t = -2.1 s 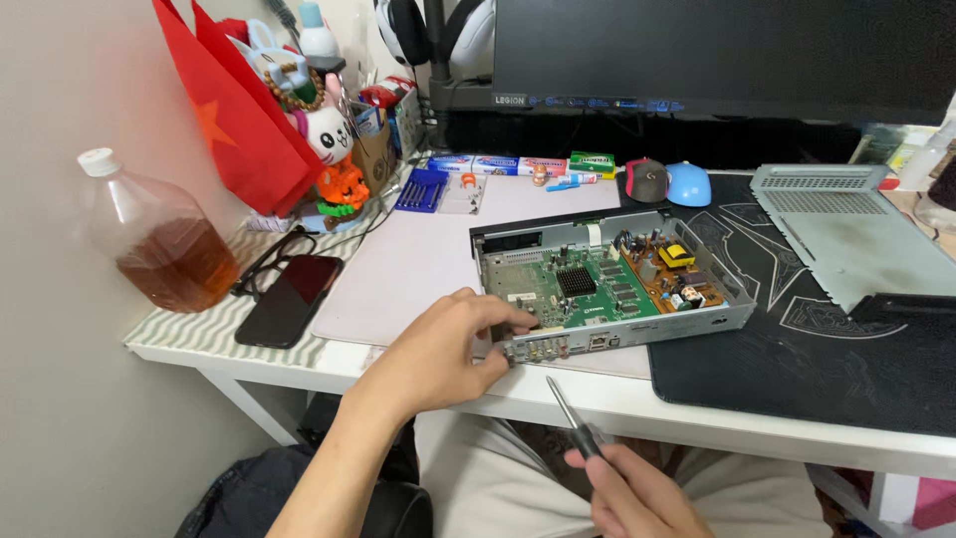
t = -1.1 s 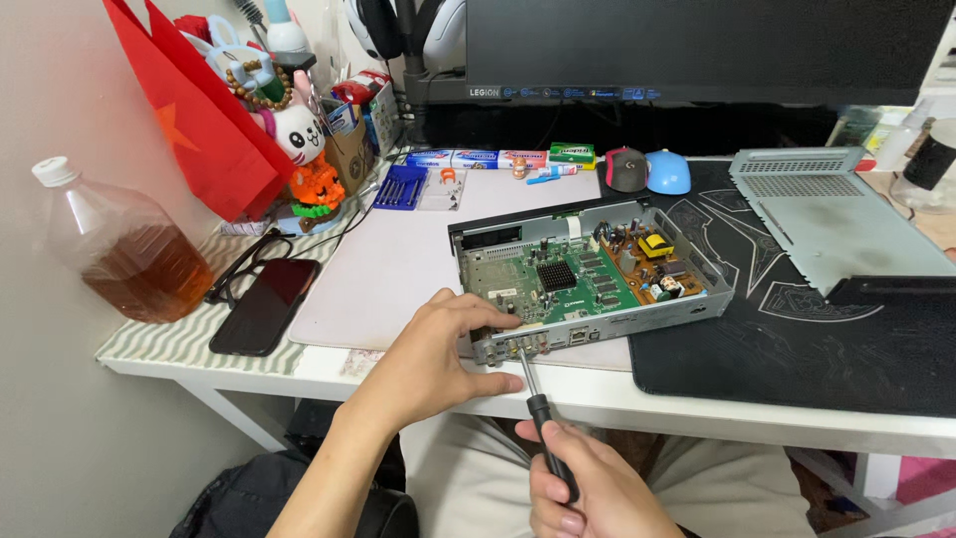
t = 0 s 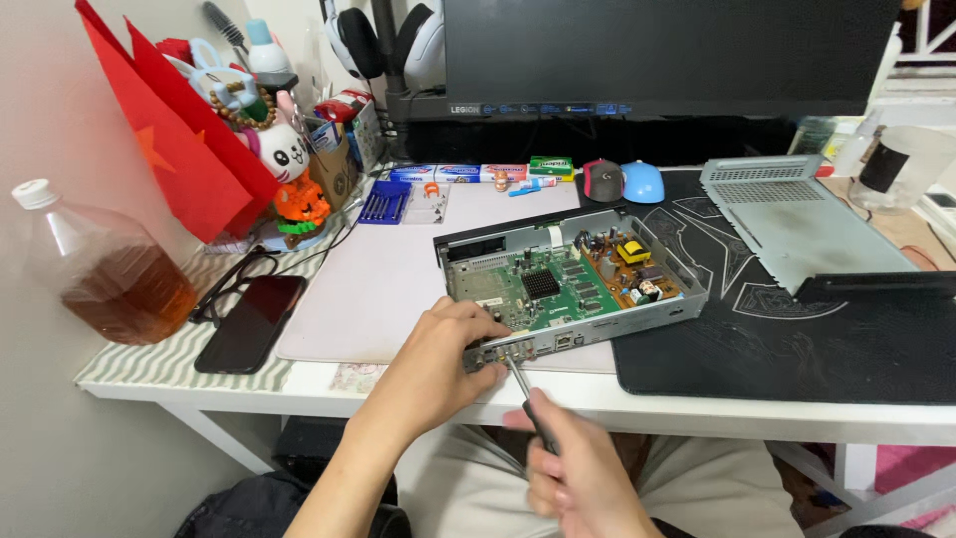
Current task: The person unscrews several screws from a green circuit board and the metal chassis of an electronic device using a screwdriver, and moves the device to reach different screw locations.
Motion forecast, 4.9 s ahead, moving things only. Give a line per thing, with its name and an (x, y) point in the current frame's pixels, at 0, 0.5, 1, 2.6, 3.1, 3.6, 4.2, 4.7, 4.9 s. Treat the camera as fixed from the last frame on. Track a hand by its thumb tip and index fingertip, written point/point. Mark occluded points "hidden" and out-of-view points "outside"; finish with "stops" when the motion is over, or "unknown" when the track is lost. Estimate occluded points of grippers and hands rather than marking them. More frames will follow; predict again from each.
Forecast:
left hand: (502, 372)/(511, 334) (496, 373)/(507, 335) (467, 397)/(461, 408) (548, 465)/(547, 493) (529, 453)/(569, 464) (533, 458)/(563, 456) (535, 456)/(562, 451) (533, 456)/(547, 460) (529, 456)/(558, 442)
right hand: (532, 395)/(511, 421) (521, 410)/(546, 439) (530, 412)/(506, 421) (529, 404)/(498, 411) (527, 400)/(493, 415) (520, 402)/(498, 413) (528, 395)/(503, 424) (522, 406)/(509, 415) (518, 402)/(507, 408)

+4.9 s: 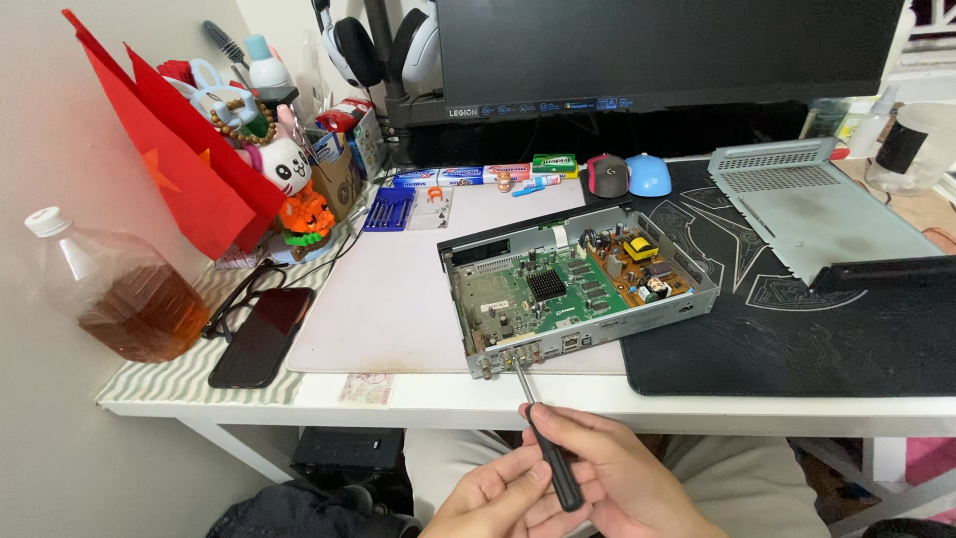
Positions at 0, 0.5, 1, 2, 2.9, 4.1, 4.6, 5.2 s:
left hand: (545, 467)/(575, 451) (548, 468)/(579, 449) (551, 476)/(572, 444) (553, 470)/(567, 445) (552, 463)/(571, 456) (500, 371)/(505, 345) (500, 374)/(502, 358) (498, 371)/(504, 358)
right hand: (532, 411)/(521, 418) (543, 409)/(517, 411) (534, 413)/(520, 410) (537, 403)/(516, 398) (538, 402)/(523, 391) (516, 384)/(518, 375) (520, 379)/(522, 376) (526, 386)/(521, 374)

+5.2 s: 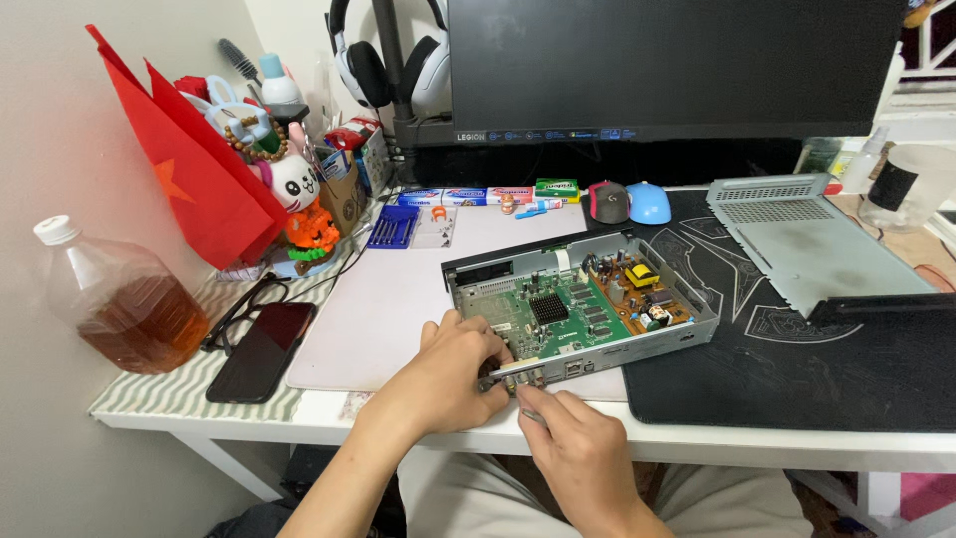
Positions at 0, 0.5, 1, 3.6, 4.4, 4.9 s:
black-handled screwdriver: (538, 420) (538, 420) (538, 420) (548, 457) stops
left hand: (501, 389)/(507, 376) (506, 391)/(506, 374) (501, 393)/(508, 373) (542, 427)/(554, 441) (533, 425)/(542, 433) (517, 406)/(517, 361)
right hand: (528, 405)/(524, 392) (521, 396)/(527, 405) (526, 402)/(521, 391) (561, 516)/(530, 522) (560, 509)/(528, 516) unknown

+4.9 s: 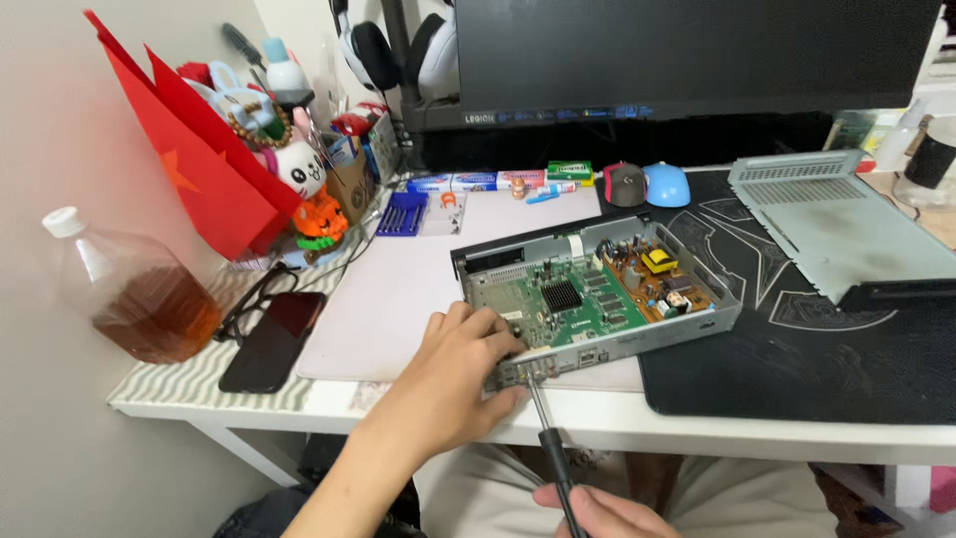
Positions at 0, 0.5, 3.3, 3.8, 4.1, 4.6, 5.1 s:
black-handled screwdriver: (549, 442) (546, 442) hidden hidden (576, 313) (612, 375) (565, 320)

